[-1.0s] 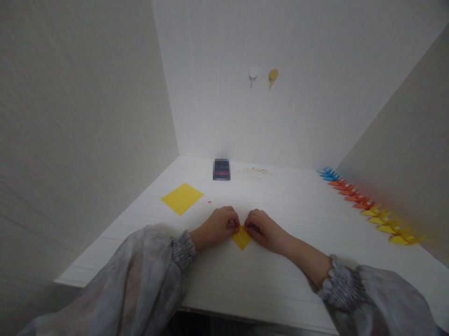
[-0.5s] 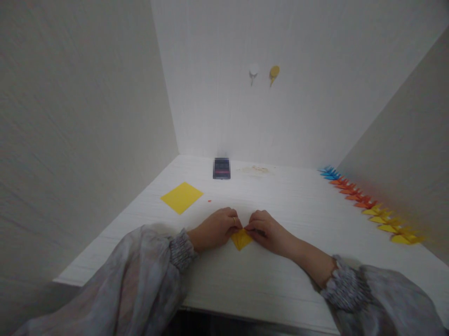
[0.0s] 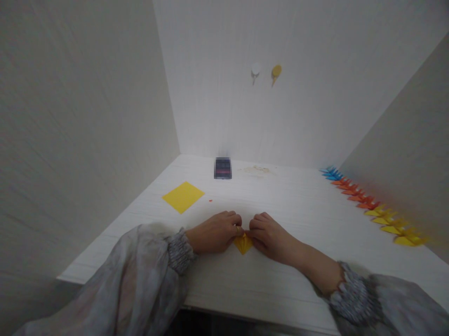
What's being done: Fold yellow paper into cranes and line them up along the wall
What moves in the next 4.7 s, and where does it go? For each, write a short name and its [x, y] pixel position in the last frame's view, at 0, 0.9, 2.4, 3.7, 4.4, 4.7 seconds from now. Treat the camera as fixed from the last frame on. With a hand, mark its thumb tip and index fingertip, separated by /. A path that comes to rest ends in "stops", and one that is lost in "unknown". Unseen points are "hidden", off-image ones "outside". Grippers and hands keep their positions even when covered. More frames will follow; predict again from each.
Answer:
partly folded yellow origami paper: [243, 244] [244, 241] [243, 240] [248, 234] [251, 215] [247, 201]
left hand: [240, 237]/[243, 237] [235, 237]/[237, 237] [250, 257]/[245, 238] [248, 224]/[243, 223] [248, 206]/[245, 213] [241, 200]/[242, 207]
right hand: [251, 239]/[247, 241] [259, 242]/[250, 242] [255, 244]/[249, 240] [248, 220]/[249, 224] [256, 202]/[254, 203] [253, 207]/[255, 195]

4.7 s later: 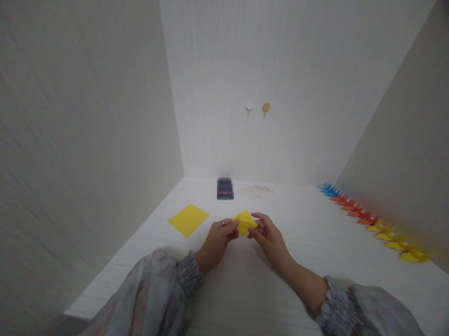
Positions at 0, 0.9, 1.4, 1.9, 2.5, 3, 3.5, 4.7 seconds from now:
left hand: [240, 222]/[241, 228] [243, 228]/[236, 221] [239, 224]/[235, 219] [239, 228]/[238, 220] [239, 229]/[239, 223] [239, 230]/[238, 223] [238, 228]/[237, 223] [242, 240]/[241, 231]
right hand: [251, 227]/[252, 215] [239, 235]/[248, 217] [250, 227]/[252, 219] [249, 230]/[251, 219] [249, 231]/[251, 224] [248, 232]/[251, 224] [248, 232]/[250, 226] [245, 239]/[243, 233]

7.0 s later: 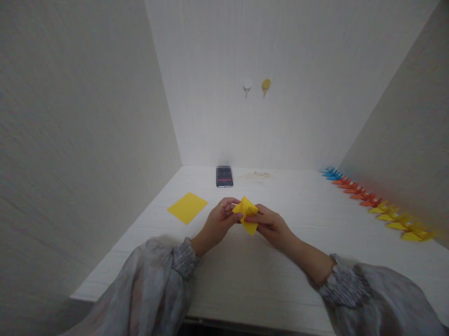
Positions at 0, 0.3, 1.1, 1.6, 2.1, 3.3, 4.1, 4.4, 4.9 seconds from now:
partly folded yellow origami paper: [247, 213] [245, 213] [237, 203] [234, 203] [239, 202] [236, 202] [231, 200] [232, 200] [235, 202]
left hand: [243, 215]/[240, 204] [244, 216]/[236, 205] [235, 204]/[228, 197] [232, 202]/[224, 196] [236, 204]/[232, 197] [238, 206]/[228, 196] [234, 202]/[226, 195] [234, 202]/[226, 195] [237, 204]/[229, 197]
right hand: [252, 225]/[243, 221] [252, 226]/[242, 225] [247, 216]/[246, 217] [247, 218]/[248, 220] [241, 212]/[242, 223] [246, 212]/[243, 219] stops

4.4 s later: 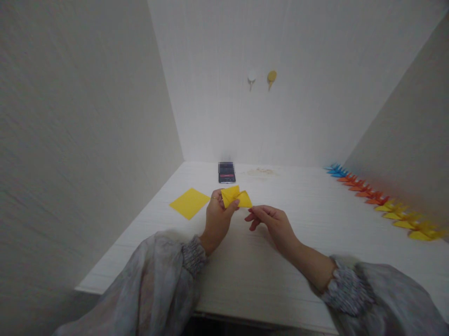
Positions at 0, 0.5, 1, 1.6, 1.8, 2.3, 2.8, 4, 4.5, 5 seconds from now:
partly folded yellow origami paper: [236, 197] [239, 199] [237, 199] [247, 205] [247, 207] [245, 210] [244, 206] [246, 212] stops
left hand: [239, 199]/[230, 192] [241, 200]/[233, 193] [239, 200]/[231, 192] [246, 207]/[245, 202] [243, 204]/[245, 204] [233, 196]/[235, 208] [250, 213]/[241, 200] [247, 215]/[246, 214] [247, 217]/[247, 211] [247, 216]/[246, 208]
right hand: [254, 207]/[249, 214] [253, 207]/[249, 217] [256, 205]/[253, 213] [250, 213]/[252, 222] [250, 215]/[253, 223] [249, 218]/[251, 225] [248, 215]/[251, 224] [254, 212]/[252, 218] [254, 212]/[252, 217] [253, 216]/[252, 220]

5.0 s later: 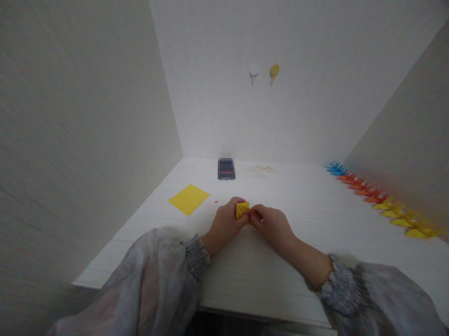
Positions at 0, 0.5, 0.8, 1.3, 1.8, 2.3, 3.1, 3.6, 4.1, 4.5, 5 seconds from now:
partly folded yellow origami paper: [243, 209] [243, 210] [240, 207] [239, 203] [241, 205] [243, 203] [248, 215] [245, 218] stops
left hand: [247, 213]/[246, 205] [248, 215]/[246, 202] [243, 209]/[241, 198] [238, 200]/[237, 193] [237, 197]/[236, 202] [240, 200]/[237, 205] [251, 215]/[247, 207] [252, 218]/[246, 211] stops
right hand: [253, 214]/[252, 217] [252, 213]/[253, 218] [251, 214]/[247, 211] [248, 216]/[242, 201] [255, 206]/[247, 206] [249, 210]/[248, 206] [256, 212]/[252, 209] [256, 213]/[248, 210] [262, 209]/[252, 210] [265, 202]/[255, 206] [253, 210]/[252, 214]

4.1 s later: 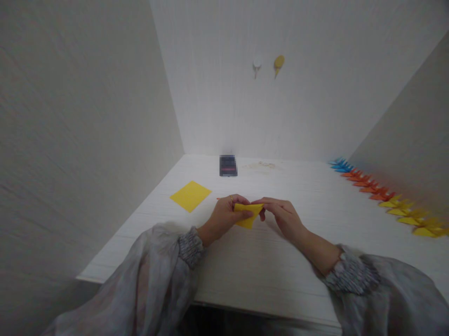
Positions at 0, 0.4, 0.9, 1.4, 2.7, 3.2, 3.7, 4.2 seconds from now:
left hand: [254, 213]/[248, 206] [253, 212]/[247, 205] [253, 213]/[247, 206] [255, 215]/[248, 208] [249, 206]/[242, 197] [252, 208]/[245, 200] [249, 205]/[242, 199] [247, 204]/[240, 198]
right hand: [264, 204]/[253, 205] [266, 197]/[256, 201] [255, 205]/[253, 209] [251, 209]/[252, 210] [254, 203]/[254, 203] [251, 206]/[251, 207] [256, 200]/[256, 207] [261, 196]/[259, 204]

